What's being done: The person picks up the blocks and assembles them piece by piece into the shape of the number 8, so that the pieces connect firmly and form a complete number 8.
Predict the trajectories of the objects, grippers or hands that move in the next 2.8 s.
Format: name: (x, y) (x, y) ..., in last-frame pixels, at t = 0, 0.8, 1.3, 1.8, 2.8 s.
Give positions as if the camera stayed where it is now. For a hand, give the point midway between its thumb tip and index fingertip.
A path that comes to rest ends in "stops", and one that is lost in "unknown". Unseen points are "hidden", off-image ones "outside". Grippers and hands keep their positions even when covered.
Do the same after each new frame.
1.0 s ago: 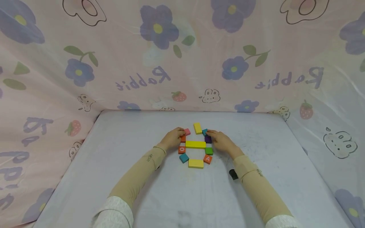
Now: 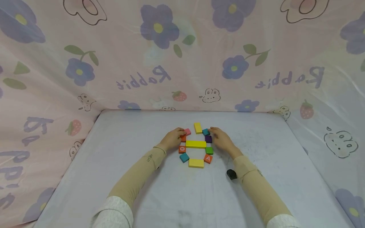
right hand: (213, 134) (199, 133) (198, 133) stops

